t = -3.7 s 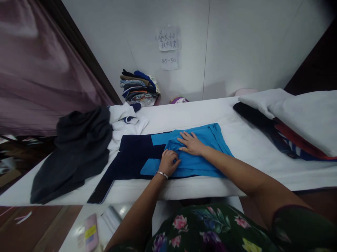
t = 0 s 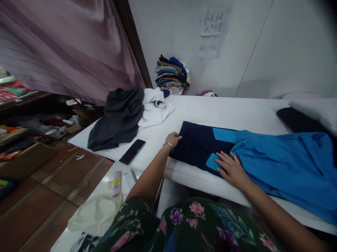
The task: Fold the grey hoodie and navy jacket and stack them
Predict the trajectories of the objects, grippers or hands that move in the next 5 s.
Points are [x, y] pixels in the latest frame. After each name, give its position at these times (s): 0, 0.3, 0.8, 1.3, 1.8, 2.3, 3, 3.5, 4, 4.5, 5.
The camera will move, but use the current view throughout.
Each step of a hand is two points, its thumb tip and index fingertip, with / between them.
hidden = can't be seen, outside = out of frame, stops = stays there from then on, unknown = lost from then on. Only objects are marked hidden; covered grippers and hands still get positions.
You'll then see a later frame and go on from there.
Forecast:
left hand: [180, 138]/[179, 138] [181, 138]/[179, 139] [173, 144]/[173, 144] [173, 151]/[174, 144] [171, 149]/[171, 147] [183, 125]/[183, 123] [188, 123]/[187, 123] [208, 136]/[206, 130] [202, 128]/[201, 126] [197, 128]/[196, 129] [193, 127]/[195, 127]
right hand: [218, 168]/[213, 160] [217, 168]/[213, 160] [218, 168]/[214, 161] [218, 168]/[214, 160] [217, 168]/[214, 160] [217, 167]/[212, 160] [218, 166]/[212, 159] [218, 167]/[212, 159] [251, 129]/[247, 125] [246, 135]/[243, 132] [231, 137]/[232, 132]

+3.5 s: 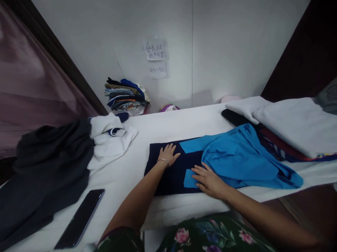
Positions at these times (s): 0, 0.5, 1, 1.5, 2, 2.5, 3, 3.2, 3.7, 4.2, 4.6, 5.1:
left hand: [180, 153]/[177, 146] [172, 147]/[171, 144] [167, 148]/[167, 149] [163, 148]/[165, 147] [182, 155]/[178, 148] [182, 156]/[177, 149] [203, 161]/[200, 156] [205, 154]/[202, 155] [202, 149]/[200, 154] [217, 154]/[215, 153] [215, 150]/[211, 151] [215, 150]/[211, 152]
right hand: [197, 184]/[190, 177] [211, 134]/[207, 131] [210, 139]/[206, 137] [200, 146]/[199, 141] [202, 141]/[200, 139] [205, 162]/[204, 151] [210, 171]/[209, 156] [217, 174]/[214, 161] [218, 176]/[213, 174] [219, 178]/[213, 176] [221, 180]/[214, 177] [248, 172]/[247, 162]

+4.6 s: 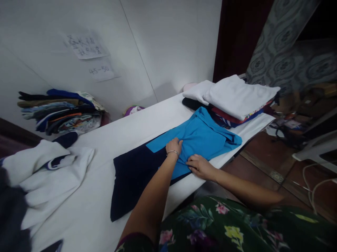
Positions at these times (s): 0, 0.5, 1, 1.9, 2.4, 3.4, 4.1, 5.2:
left hand: [182, 140]/[179, 143] [181, 141]/[179, 144] [180, 142]/[179, 144] [180, 142]/[179, 145] [180, 142]/[179, 145] [181, 143]/[179, 144] [169, 145]/[168, 148] [185, 155]/[178, 146]
right hand: [190, 166]/[185, 166] [210, 149]/[209, 140] [195, 122]/[196, 114] [195, 128]/[195, 121] [215, 137]/[213, 128] [195, 138]/[193, 130] [182, 152]/[177, 143] [174, 141]/[171, 135]

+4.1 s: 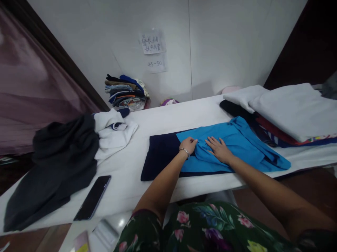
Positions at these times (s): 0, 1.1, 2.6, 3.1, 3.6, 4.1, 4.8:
navy and bright blue hooded jacket: [202, 152] [202, 151] [204, 151] [181, 153] [176, 155] stops
left hand: [197, 140]/[194, 142] [210, 153]/[205, 143] [159, 145]/[156, 148] [136, 145]/[133, 144] [133, 150]/[128, 146] [174, 167]/[177, 157] [172, 163]/[177, 161]
right hand: [207, 150]/[204, 141] [203, 137]/[200, 130] [199, 154]/[197, 145] [183, 154]/[181, 145] [178, 157]/[176, 147] [203, 157]/[198, 152] [222, 167]/[212, 161]

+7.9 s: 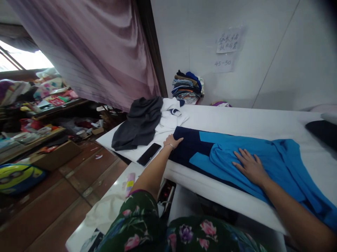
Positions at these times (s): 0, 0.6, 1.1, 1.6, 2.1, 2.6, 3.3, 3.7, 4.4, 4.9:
left hand: [183, 139]/[174, 135] [183, 139]/[175, 134] [188, 145]/[184, 136] [207, 152]/[206, 142] [220, 165]/[219, 151] unknown
right hand: [233, 163]/[233, 153] [230, 158]/[230, 148] [217, 167]/[216, 154] [216, 167]/[215, 153] [221, 144]/[222, 136] [219, 143]/[221, 138] [220, 143]/[223, 138] [227, 138]/[228, 135] [257, 141]/[263, 135] [269, 145]/[277, 141]

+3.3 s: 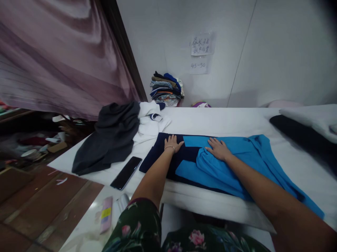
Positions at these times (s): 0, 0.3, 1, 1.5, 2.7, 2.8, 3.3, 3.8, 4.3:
right hand: [205, 148]/[207, 141] [211, 142]/[211, 137] [237, 142]/[241, 135] [247, 144]/[252, 138] [268, 181]/[266, 164] [257, 181]/[253, 163] [210, 172]/[207, 156] [208, 174]/[206, 160] [207, 173]/[205, 159]

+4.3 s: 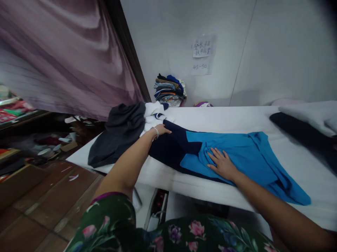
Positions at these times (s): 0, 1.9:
navy and bright blue hooded jacket: [209, 155] [247, 157]
left hand: [171, 133]/[167, 128] [282, 140]/[273, 148]
right hand: [208, 165]/[206, 153] [266, 213]/[255, 198]

